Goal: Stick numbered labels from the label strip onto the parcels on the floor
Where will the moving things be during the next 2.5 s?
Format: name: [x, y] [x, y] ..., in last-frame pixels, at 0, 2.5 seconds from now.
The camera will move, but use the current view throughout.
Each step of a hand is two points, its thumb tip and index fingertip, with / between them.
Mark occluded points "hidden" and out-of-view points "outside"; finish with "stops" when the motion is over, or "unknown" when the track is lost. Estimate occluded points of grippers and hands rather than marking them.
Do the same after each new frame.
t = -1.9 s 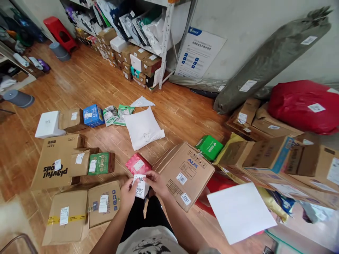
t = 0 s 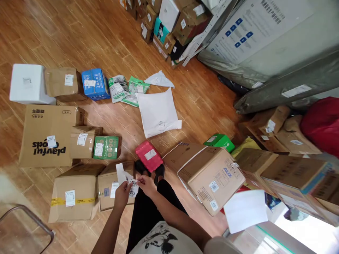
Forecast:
strip of numbered labels: [129, 183] [160, 180]
white label 4003: [132, 193] [159, 178]
left hand: [133, 183]/[132, 188] [159, 177]/[159, 180]
right hand: [135, 182]/[137, 182] [162, 163]/[159, 165]

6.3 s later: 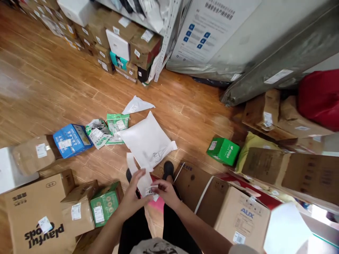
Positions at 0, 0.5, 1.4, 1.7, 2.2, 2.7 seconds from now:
strip of numbered labels: [145, 184] [155, 181] [160, 191] [154, 182] [142, 151] [98, 133]
white label 4003: [150, 190] [156, 181] [166, 156] [158, 157] hidden hidden
white label 4004: hidden hidden [161, 188] [153, 176] [141, 145] [99, 128]
white label 4005: hidden hidden [160, 194] [153, 182] [142, 151] [98, 132]
white label 4006: hidden hidden hidden [153, 188] [127, 164] [97, 137]
left hand: [151, 190]/[150, 176] [154, 177]/[154, 184] [159, 188]/[158, 194] [151, 176]/[151, 180] [137, 147]/[139, 152] [97, 128]/[97, 135]
right hand: [152, 188]/[152, 186] [155, 179]/[156, 179] [166, 155]/[166, 154] [157, 156]/[158, 156] [141, 144]/[142, 144] [103, 125]/[102, 126]

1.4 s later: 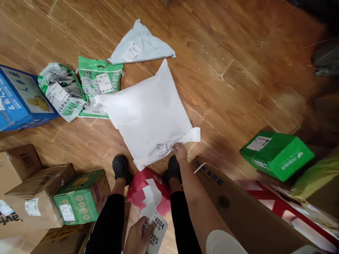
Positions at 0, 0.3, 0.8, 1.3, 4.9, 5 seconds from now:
strip of numbered labels: [155, 229] [143, 226] hidden outside hidden hidden
white label 4003: [174, 148] [162, 156] hidden hidden hidden hidden
white label 4004: [158, 223] [144, 207] [51, 201] outside [113, 58] [113, 58]
white label 4005: [153, 238] [141, 226] hidden outside hidden hidden
white label 4006: hidden [139, 251] [38, 219] hidden hidden hidden
left hand: [154, 224]/[150, 233] [137, 214]/[139, 215] unknown
right hand: [174, 148]/[175, 146] [159, 155]/[162, 154] unknown

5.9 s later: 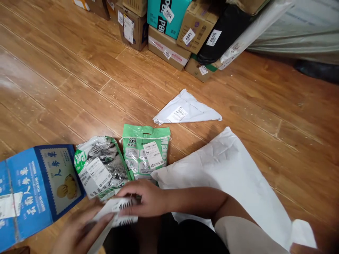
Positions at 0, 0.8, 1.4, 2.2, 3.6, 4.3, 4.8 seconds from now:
strip of numbered labels: [117, 214] [139, 204] [128, 240] [106, 239] [99, 225] [100, 227] [93, 242]
white label 4005: [124, 205] [144, 186] [131, 226] [141, 209] hidden hidden hidden
white label 4006: hidden [142, 200] [130, 243] hidden [97, 204] [99, 212] [110, 192]
white label 4007: hidden [139, 210] hidden hidden [99, 221] [100, 224] [95, 231]
white label 4008: hidden hidden hidden hidden [100, 232] [101, 237] [93, 245]
right hand: [122, 215]/[116, 201] [146, 188]/[148, 183] [134, 219]/[138, 218] [140, 208]/[142, 210] [95, 208]/[100, 201] [101, 206]/[101, 208] [109, 196]/[109, 197]

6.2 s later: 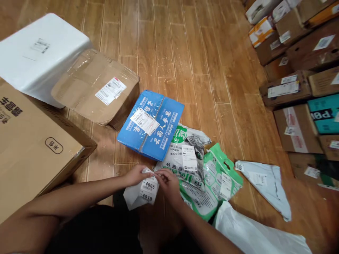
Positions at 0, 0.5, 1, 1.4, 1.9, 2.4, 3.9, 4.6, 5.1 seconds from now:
strip of numbered labels: [148, 189] [128, 182] [160, 184] [202, 178] hidden hidden outside hidden hidden
white label 4007: [154, 174] [155, 166] hidden hidden hidden hidden hidden hidden hidden
white label 4008: [150, 186] [158, 183] [167, 180] [173, 170] outside [67, 189] hidden hidden hidden
white label 4010: [147, 198] [153, 194] [161, 190] hidden hidden hidden hidden hidden hidden
left hand: [155, 174]/[151, 178] [121, 186]/[122, 177] [160, 169]/[160, 172] unknown
right hand: [157, 173]/[156, 173] [151, 162]/[153, 159] unknown

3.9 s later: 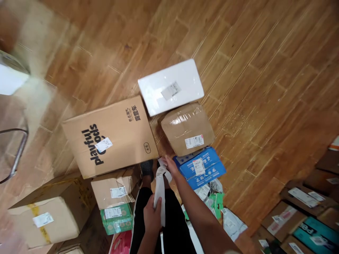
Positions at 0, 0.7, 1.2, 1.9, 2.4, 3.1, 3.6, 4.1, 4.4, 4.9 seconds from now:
strip of numbered labels: [160, 190] hidden hidden hidden outside [96, 40] [94, 59] [15, 78] outside hidden
white label 4010: hidden hidden hidden hidden [152, 51] [142, 91] hidden hidden hidden [148, 90]
white label 4011: hidden hidden hidden hidden [125, 22] [111, 53] [104, 68] [35, 86] outside [67, 135]

